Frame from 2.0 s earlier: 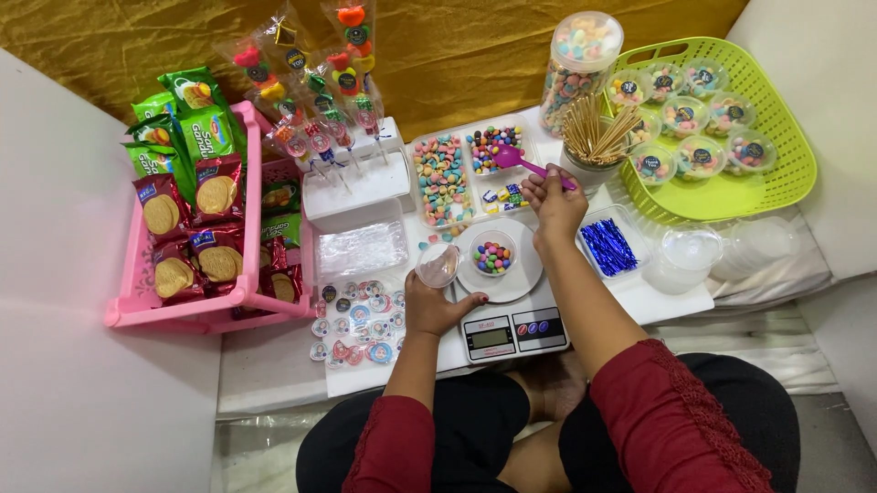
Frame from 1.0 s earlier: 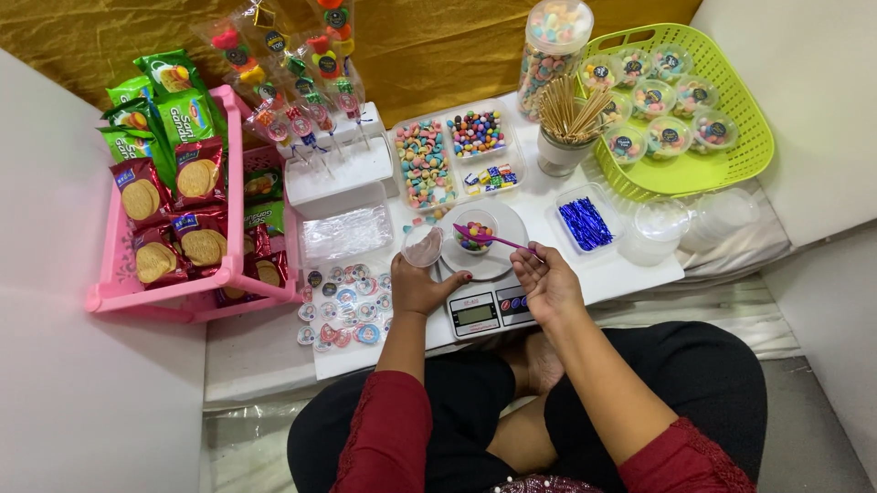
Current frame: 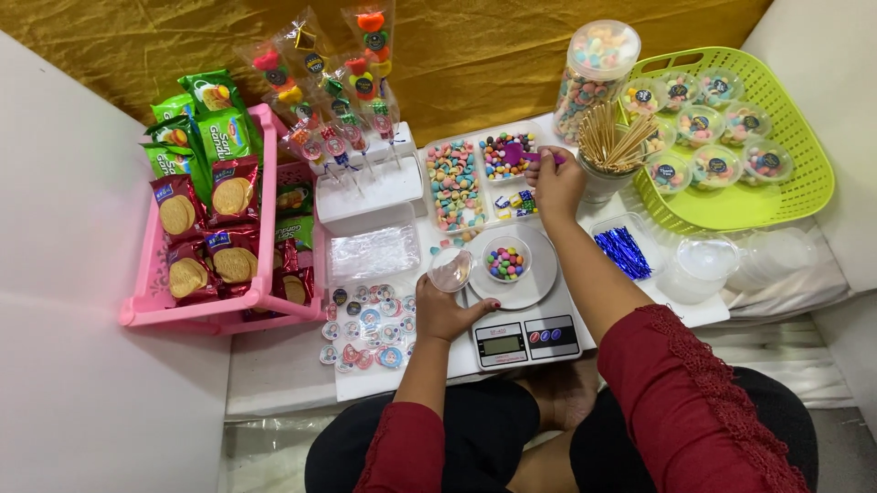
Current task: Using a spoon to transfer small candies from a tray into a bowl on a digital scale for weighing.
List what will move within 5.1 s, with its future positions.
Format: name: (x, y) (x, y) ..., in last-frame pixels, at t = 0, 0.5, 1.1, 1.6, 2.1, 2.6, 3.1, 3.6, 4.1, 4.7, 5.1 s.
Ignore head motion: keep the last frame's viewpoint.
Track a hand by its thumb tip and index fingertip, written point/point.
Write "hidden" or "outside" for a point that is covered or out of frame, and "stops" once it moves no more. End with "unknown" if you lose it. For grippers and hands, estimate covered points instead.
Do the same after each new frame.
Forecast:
purple plastic spoon: (530, 157) (542, 171) (534, 251) (553, 217) (524, 158) (533, 164) (560, 203) (558, 238) (529, 155) (524, 158) (549, 173)
right hand: (546, 151)/(539, 150) (569, 176)/(561, 172) (589, 253)/(578, 251) (598, 231)/(589, 228) (544, 152)/(538, 153) (560, 165)/(555, 163) (608, 197)/(597, 201) (577, 220)/(568, 231) (544, 148)/(537, 153) (555, 158)/(547, 155) (591, 171)/(581, 171)

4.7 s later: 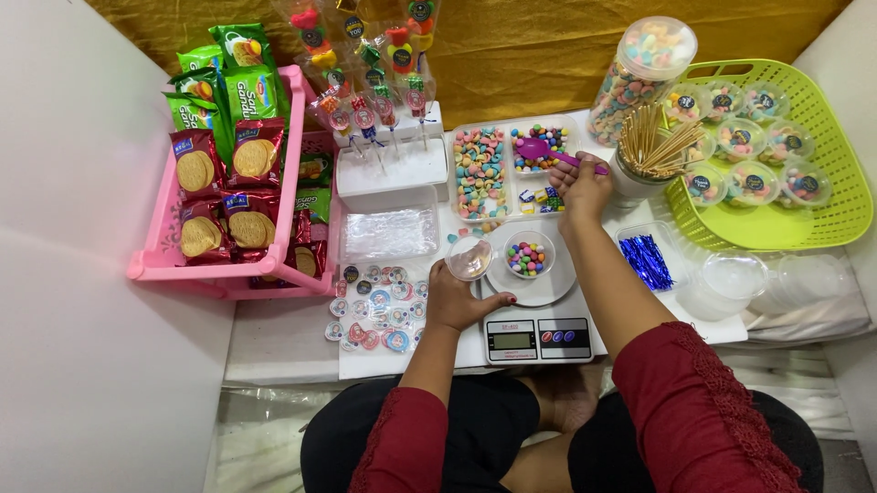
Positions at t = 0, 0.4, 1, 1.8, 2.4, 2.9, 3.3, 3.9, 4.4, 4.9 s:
purple plastic spoon: (556, 155) (583, 174) (582, 237) (563, 150) (563, 158) (550, 146) (546, 146) (568, 165) (587, 172) (590, 238)
right hand: (589, 159)/(581, 155) (629, 177)/(618, 175) (604, 214)/(594, 223) (585, 143)/(574, 147) (598, 161)/(590, 158) (577, 148)/(570, 144) (573, 149)/(567, 144) (600, 168)/(592, 165) (629, 176)/(617, 173) (630, 219)/(618, 225)

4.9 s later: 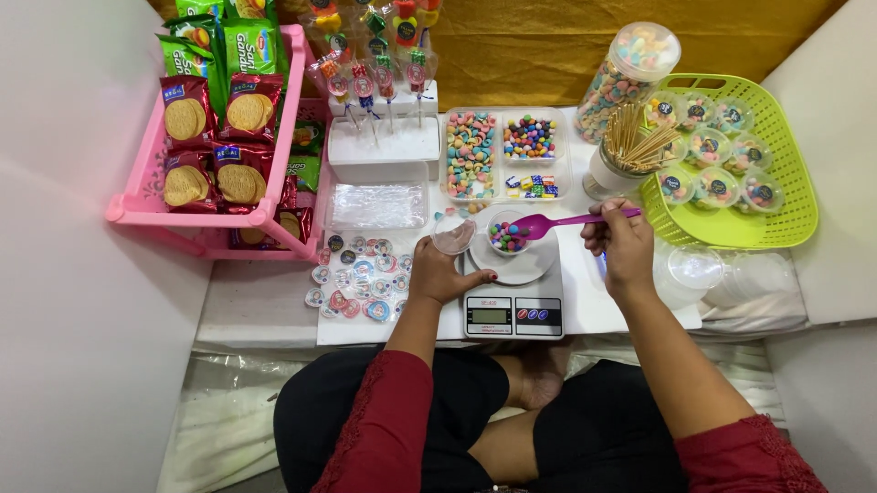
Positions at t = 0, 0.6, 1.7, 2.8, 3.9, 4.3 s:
purple plastic spoon: (569, 220) (566, 224) (550, 228) (537, 142) (565, 212) (553, 141)
right hand: (607, 204)/(595, 210) (601, 208)/(589, 214) (579, 218)/(565, 227) (561, 142)/(554, 138) (595, 192)/(585, 201) (573, 135)/(563, 139)

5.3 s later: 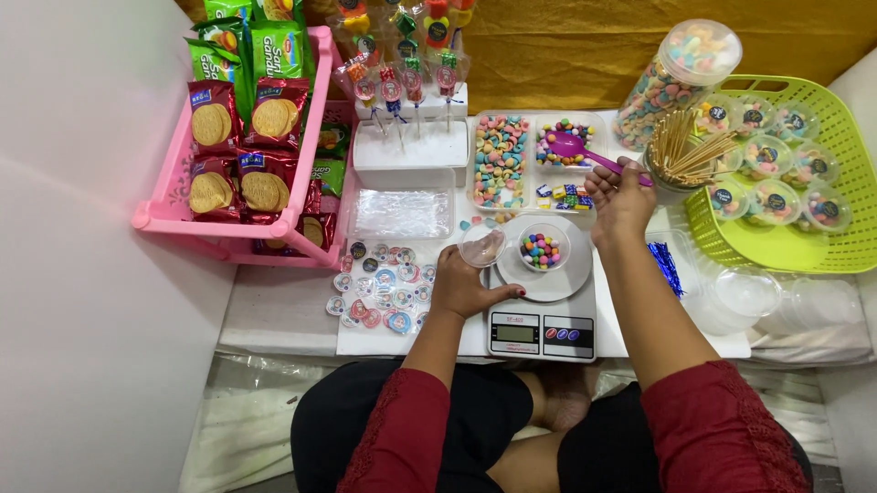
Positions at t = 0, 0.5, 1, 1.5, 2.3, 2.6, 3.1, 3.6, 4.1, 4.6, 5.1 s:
purple plastic spoon: (595, 156) (620, 215) (609, 165) (571, 140) (595, 161) (612, 188) (610, 230) (599, 155) (591, 154) (574, 152) (568, 151)
right hand: (633, 164)/(623, 161) (677, 191)/(663, 197) (642, 162)/(628, 166) (597, 135)/(591, 136) (633, 170)/(623, 167) (666, 188)/(654, 189) (652, 216)/(637, 226) (623, 145)/(612, 152) (618, 154)/(611, 153) (602, 155)/(597, 152) (590, 150)/(585, 150)

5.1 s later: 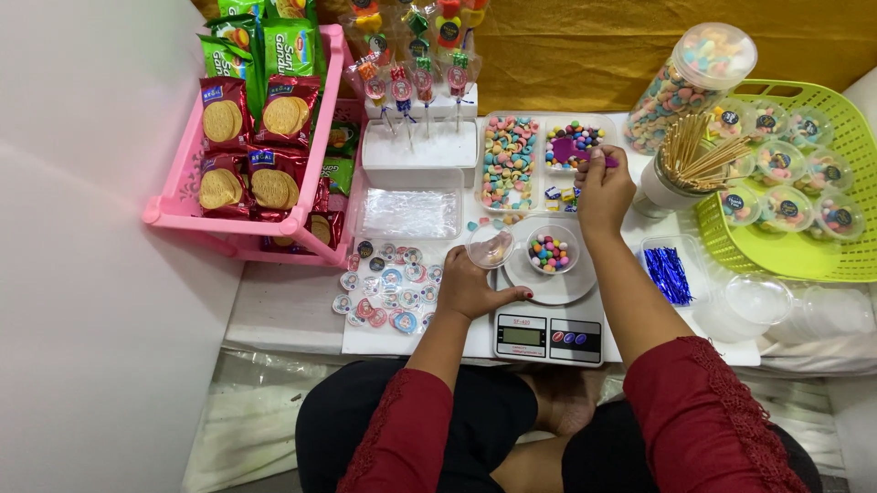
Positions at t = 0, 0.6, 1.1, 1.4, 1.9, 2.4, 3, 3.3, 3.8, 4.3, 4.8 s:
purple plastic spoon: (578, 153) (589, 153) (587, 158) (601, 164) (623, 234) (593, 265) (604, 262) (617, 189) (584, 156) (593, 166) (599, 169)
right hand: (601, 152)/(595, 153) (619, 157)/(611, 153) (619, 166)/(612, 161) (635, 174)/(627, 169) (676, 242)/(665, 241) (627, 272)/(612, 273) (642, 262)/(624, 269) (646, 190)/(633, 192) (605, 153)/(598, 154) (623, 164)/(618, 163) (634, 178)/(625, 175)

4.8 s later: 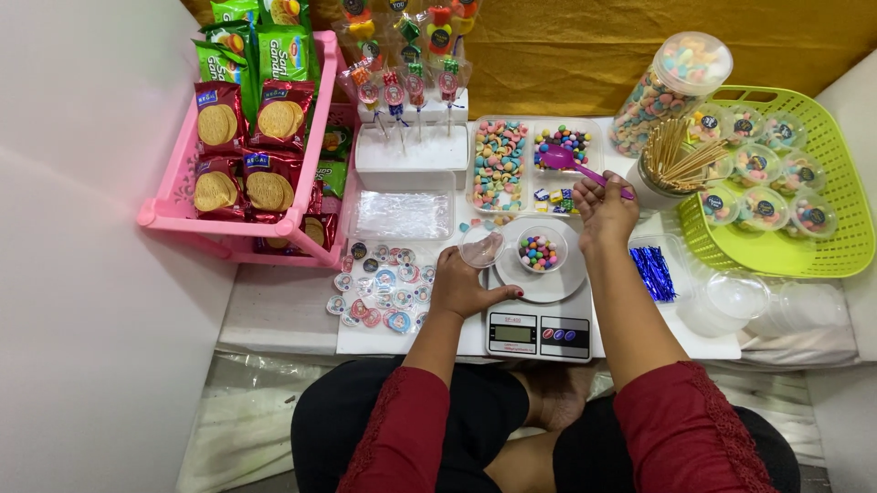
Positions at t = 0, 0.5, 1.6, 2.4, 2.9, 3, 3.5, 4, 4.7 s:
purple plastic spoon: (584, 170) (613, 218) (574, 150) (581, 168) (617, 216) (617, 232) (614, 204) (575, 152) (570, 148)
right hand: (617, 178)/(608, 175) (668, 216)/(654, 217) (594, 145)/(586, 148) (614, 178)/(606, 174) (668, 212)/(657, 214) (667, 222)/(655, 224) (646, 205)/(635, 206) (594, 147)/(586, 150) (591, 147)/(583, 146)

